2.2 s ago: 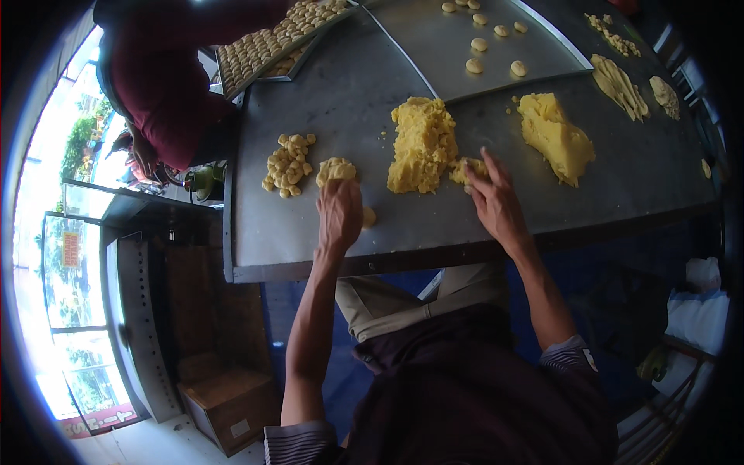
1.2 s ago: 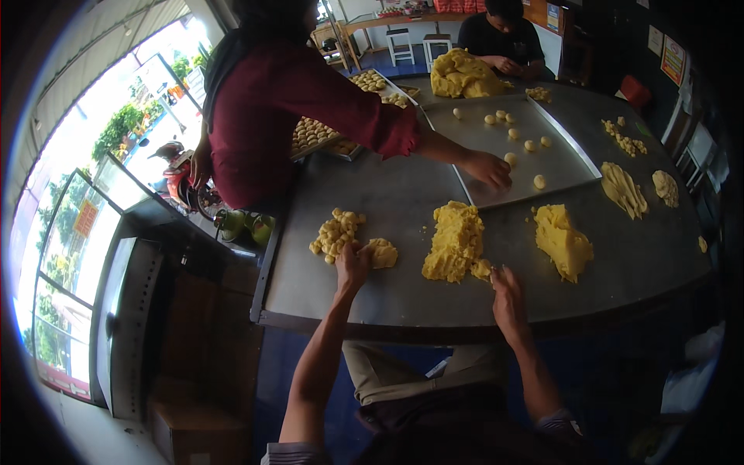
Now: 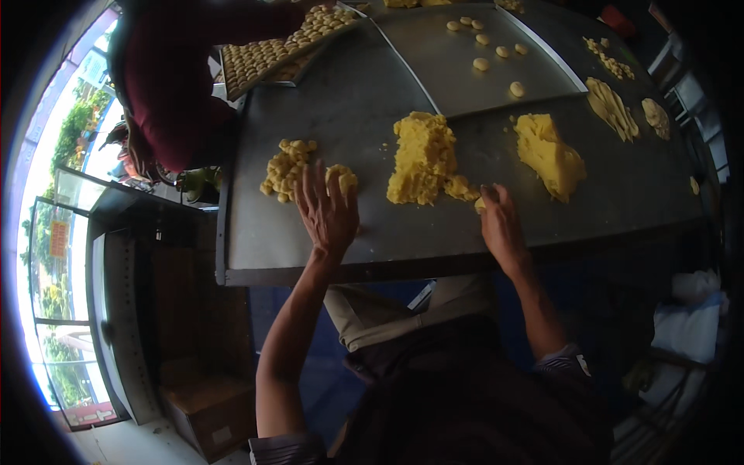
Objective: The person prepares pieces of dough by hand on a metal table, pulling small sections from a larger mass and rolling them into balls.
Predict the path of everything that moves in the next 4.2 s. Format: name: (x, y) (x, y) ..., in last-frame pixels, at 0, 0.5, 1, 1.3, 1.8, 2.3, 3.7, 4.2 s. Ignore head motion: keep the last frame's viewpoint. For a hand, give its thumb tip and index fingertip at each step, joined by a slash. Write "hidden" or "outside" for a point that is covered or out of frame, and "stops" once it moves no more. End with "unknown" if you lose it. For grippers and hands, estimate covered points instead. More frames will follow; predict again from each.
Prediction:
small pale dough piece: hidden (363, 234) (364, 229) (375, 222) (404, 224) (418, 231) (362, 229) (382, 186)
small yellow filling lump: (460, 187) (460, 187) (460, 187) (460, 187) (460, 187) (460, 187) (470, 177) (478, 184)
pinch of yellow filling: (480, 206) (478, 213) (476, 220) (426, 217) (412, 221) hidden hidden hidden
left hand: (354, 193)/(342, 181) (369, 189)/(363, 177) (362, 230)/(357, 221) (364, 215)/(366, 214) (416, 223)/(409, 213) (431, 239)/(424, 224) (350, 181)/(343, 181) (362, 202)/(363, 180)
right hand: (487, 211)/(484, 191) (486, 204)/(481, 187) (489, 233)/(474, 216) (437, 232)/(425, 212) (419, 227)/(412, 212) (419, 231)/(416, 204) (473, 184)/(464, 151) (472, 198)/(470, 174)

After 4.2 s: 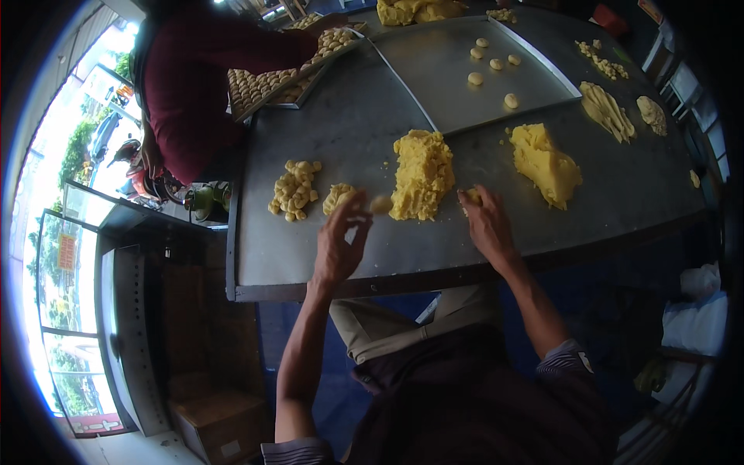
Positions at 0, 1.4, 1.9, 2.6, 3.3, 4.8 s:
small pale dough piece: (380, 205) (455, 73) stops
small pale dough piece: hidden hidden hidden (364, 247) (402, 241) (378, 241)
small yellow filling lump: (472, 196) (455, 206) stops
left hand: (362, 221)/(361, 200) (367, 256)/(364, 247) (374, 216)/(364, 189) (362, 250)/(353, 242) (413, 241)/(409, 232) (380, 232)/(389, 234)
right hand: (469, 210)/(464, 187) (471, 211)/(464, 199) (480, 219)/(477, 196) (478, 235)/(476, 209) (415, 248)/(405, 235) (414, 220)/(404, 199)

